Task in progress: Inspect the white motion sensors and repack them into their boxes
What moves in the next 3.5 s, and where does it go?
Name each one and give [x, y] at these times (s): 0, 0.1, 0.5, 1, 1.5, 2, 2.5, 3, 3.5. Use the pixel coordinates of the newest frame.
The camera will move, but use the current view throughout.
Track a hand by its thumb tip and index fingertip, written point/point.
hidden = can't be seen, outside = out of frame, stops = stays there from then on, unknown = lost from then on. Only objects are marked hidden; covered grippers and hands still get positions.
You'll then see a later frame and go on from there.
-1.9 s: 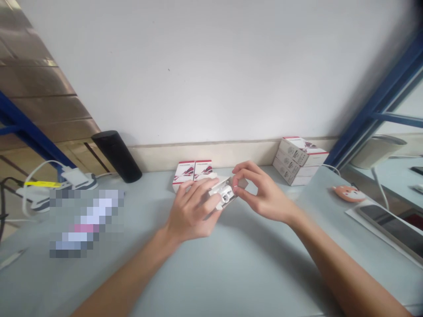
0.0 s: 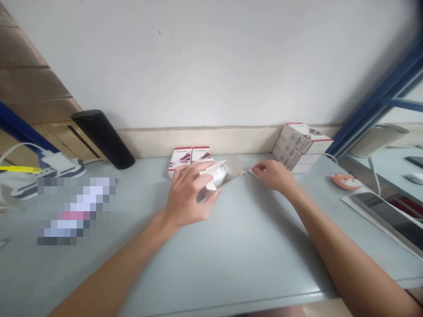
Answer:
white and red cardboard sensor box: [213, 179] [215, 180] [219, 183] [220, 183] [222, 184] [217, 174] [223, 171] [230, 150] [245, 154]
white motion sensor in plastic wrap: [219, 177] [221, 178] [225, 179] [225, 178] [227, 174] [228, 170] [253, 152] [285, 152] [291, 151]
left hand: [215, 187]/[213, 183] [215, 188]/[214, 185] [220, 191]/[217, 193] [220, 190]/[221, 192] [220, 192]/[227, 191] [221, 188]/[208, 157] [219, 182]/[222, 157] [223, 159]/[234, 140] [229, 167]/[246, 152]
right hand: [255, 169]/[256, 172] [255, 168]/[256, 171] [252, 166]/[242, 168] [243, 167]/[236, 167] [230, 173]/[231, 175] [239, 164]/[237, 167] [276, 135]/[270, 140] [313, 137]/[309, 142] [321, 134]/[314, 141]

